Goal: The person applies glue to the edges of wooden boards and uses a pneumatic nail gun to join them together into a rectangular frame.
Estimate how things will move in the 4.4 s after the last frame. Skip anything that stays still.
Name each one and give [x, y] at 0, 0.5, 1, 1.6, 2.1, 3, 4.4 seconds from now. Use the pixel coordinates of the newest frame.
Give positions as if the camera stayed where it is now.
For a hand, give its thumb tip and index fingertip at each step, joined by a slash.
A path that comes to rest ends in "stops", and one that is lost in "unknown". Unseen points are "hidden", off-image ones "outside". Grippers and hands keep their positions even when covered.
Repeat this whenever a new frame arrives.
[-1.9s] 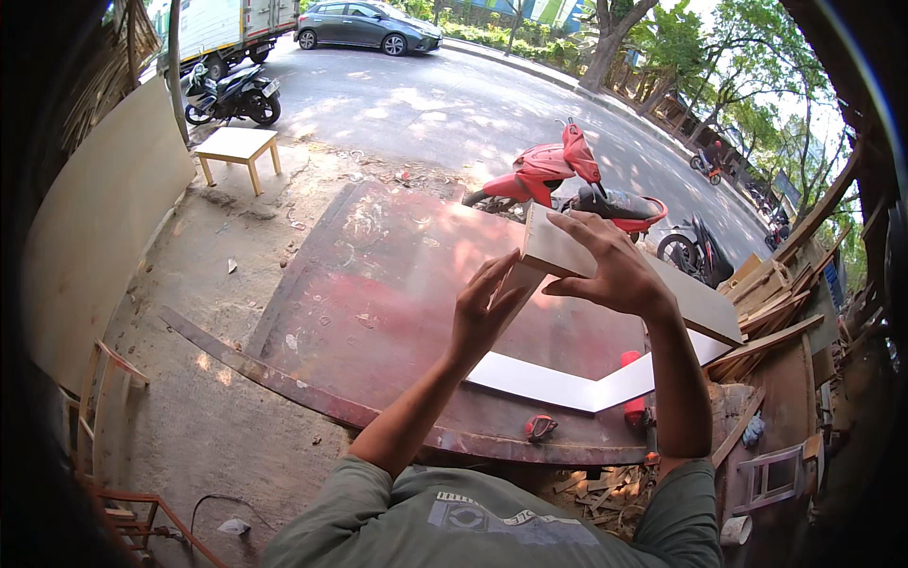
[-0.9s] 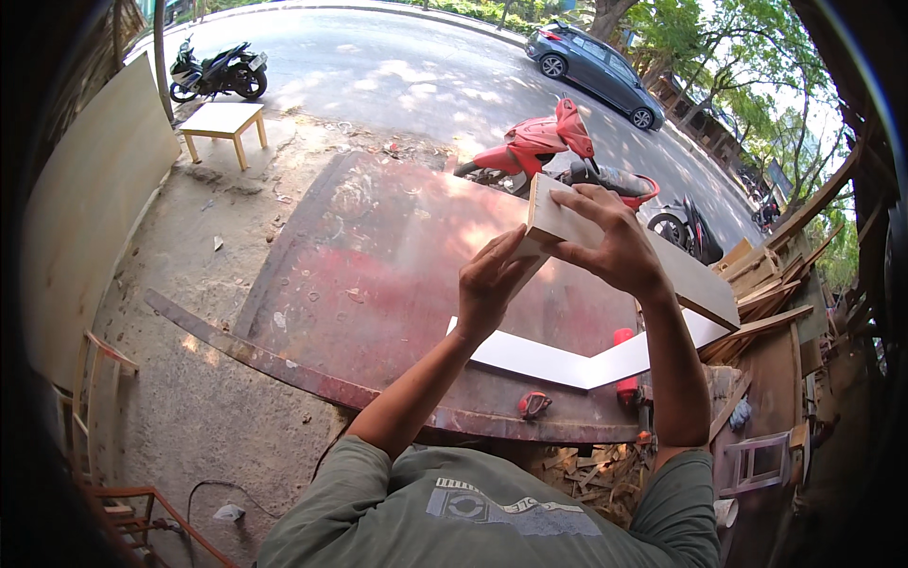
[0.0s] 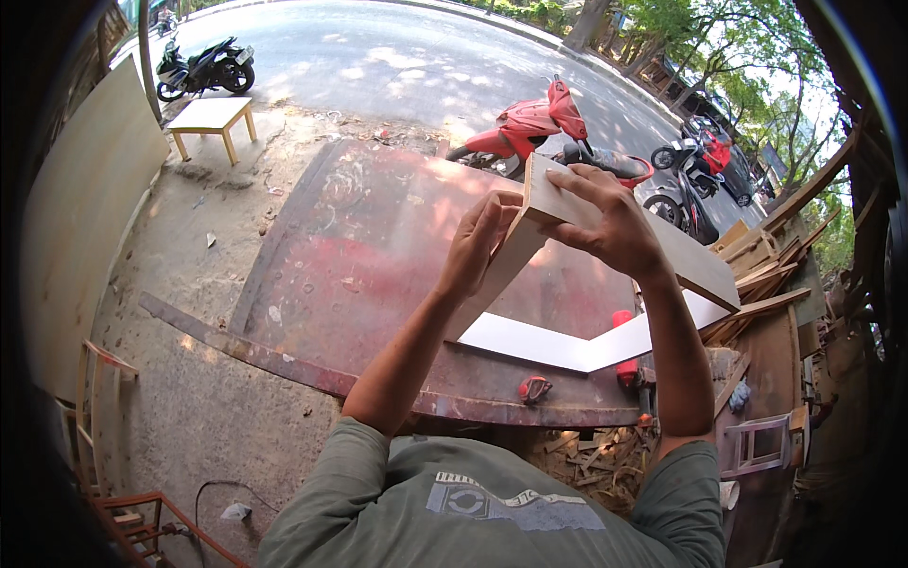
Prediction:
orange pneumatic nail gun: [645, 386] [645, 386] [645, 386] [645, 386] [645, 386] [634, 387] [681, 175]
left hand: [506, 211]/[527, 203] [524, 215]/[534, 210] [524, 216]/[535, 211] [522, 215]/[531, 210] [517, 153]/[546, 161] [473, 166]/[478, 155] [556, 199]/[564, 176]
right hand: [549, 231]/[556, 174] [549, 230]/[554, 177] [548, 230]/[554, 174] [551, 233]/[554, 174] [546, 234]/[553, 174] [637, 396]/[648, 390] [683, 213]/[677, 178]

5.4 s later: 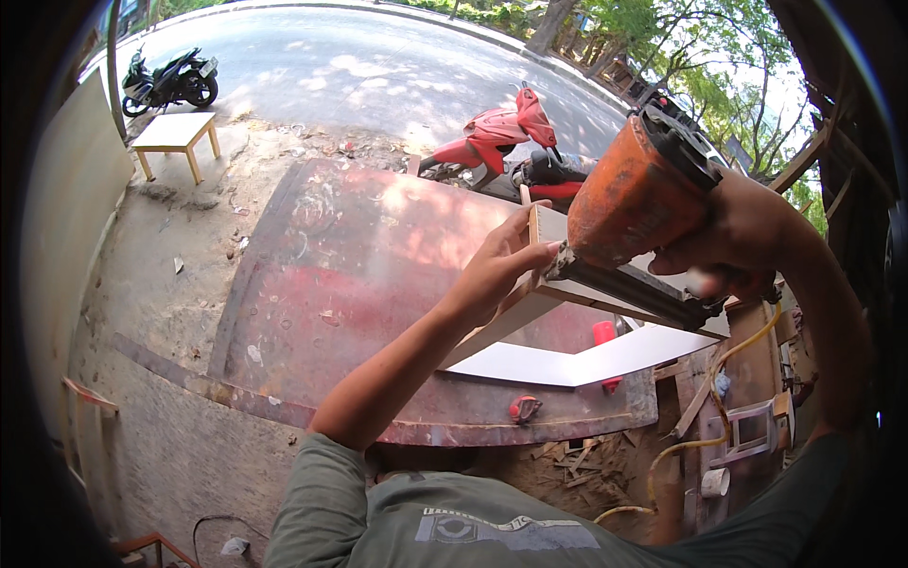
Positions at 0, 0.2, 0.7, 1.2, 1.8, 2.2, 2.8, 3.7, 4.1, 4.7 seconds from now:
rectangular wooden frame with white inner faces: [575, 301] [581, 303] [592, 310] [593, 308] [594, 306] [593, 303] [597, 311] [532, 293] [586, 301] [562, 301]
orange pneumatic nail gun: [653, 216] [644, 212] [642, 216] [647, 218] [654, 224] [733, 282] [677, 479] [630, 394] stops
left hand: [556, 244]/[557, 209] [551, 243]/[554, 209] [549, 242]/[551, 205] [544, 236]/[542, 201] [544, 230]/[541, 197] [510, 234]/[538, 247] [482, 246]/[496, 247] [427, 180]/[402, 168] [434, 313]/[402, 277] [459, 330]/[426, 304]
right hand: [666, 277]/[641, 224] [660, 273]/[632, 222] [664, 281]/[636, 236] [670, 282]/[645, 241] [666, 282]/[661, 252] [739, 353]/[742, 312] [671, 479]/[680, 477] [617, 401]/[634, 390] [557, 396]/[561, 373] [550, 396]/[565, 372]

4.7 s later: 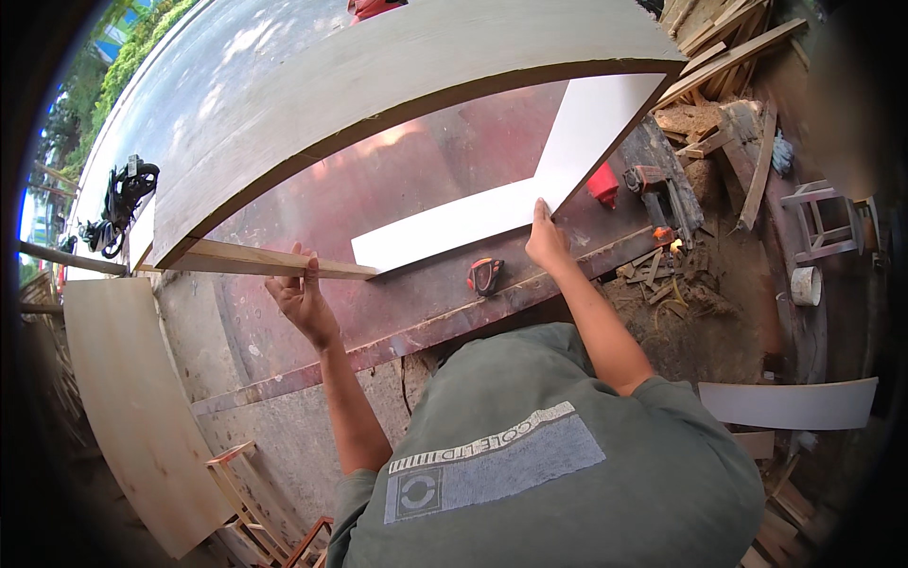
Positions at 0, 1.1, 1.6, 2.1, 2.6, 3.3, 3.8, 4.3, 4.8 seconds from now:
rectangular wooden frame with white inner faces: [411, 149] [410, 160] [410, 160] [410, 160] [422, 120] [237, 216] [339, 280] [338, 293] [334, 294]
left hand: [312, 259]/[280, 252] [315, 372]/[321, 350] [328, 361]/[341, 343] [317, 367]/[327, 371] [311, 225]/[308, 227] [245, 232]/[238, 239] [395, 343]/[373, 326] [436, 343]/[386, 321] [378, 391]/[337, 391]
right hand: [537, 237]/[546, 199] [627, 288]/[609, 274] [603, 274]/[583, 280] [598, 187]/[618, 162] [572, 144]/[578, 137] [472, 250]/[470, 230] [497, 292]/[486, 256] [524, 299]/[503, 277] [504, 321]/[487, 291]

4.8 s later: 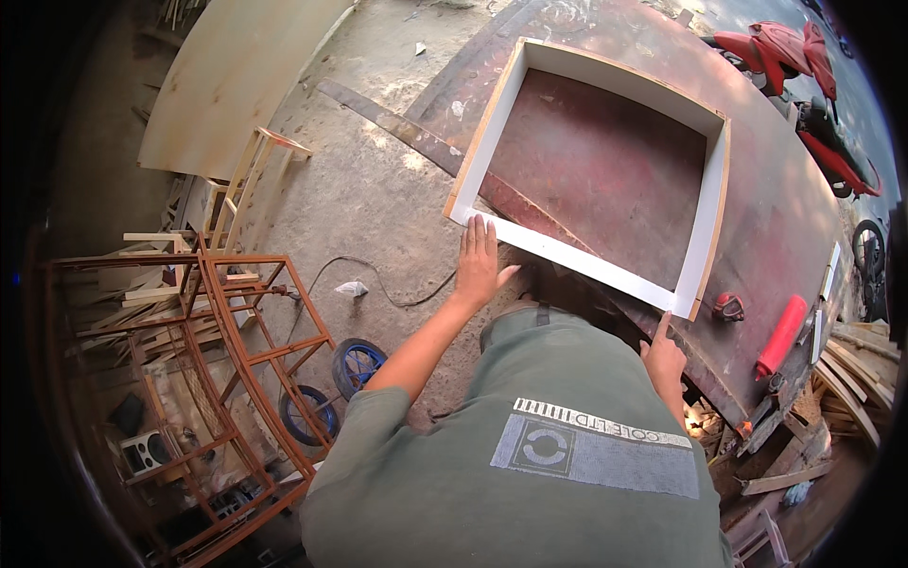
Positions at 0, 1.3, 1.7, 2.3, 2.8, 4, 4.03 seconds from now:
rectangular wooden frame with white inner faces: [596, 173] [610, 184] [620, 176] [688, 135] [668, 114] [700, 182] [700, 182]
left hand: [517, 265]/[491, 223] [507, 102]/[500, 106] [495, 83]/[496, 72] [494, 47]/[487, 28] [505, 51]/[506, 41] [594, 266]/[585, 264] [600, 284]/[591, 281]
right hand: [642, 343]/[660, 313] [679, 252]/[703, 262] [695, 273]/[702, 277] [718, 261]/[724, 262] [710, 247]/[718, 247] [523, 437]/[524, 438] [516, 441]/[517, 443]

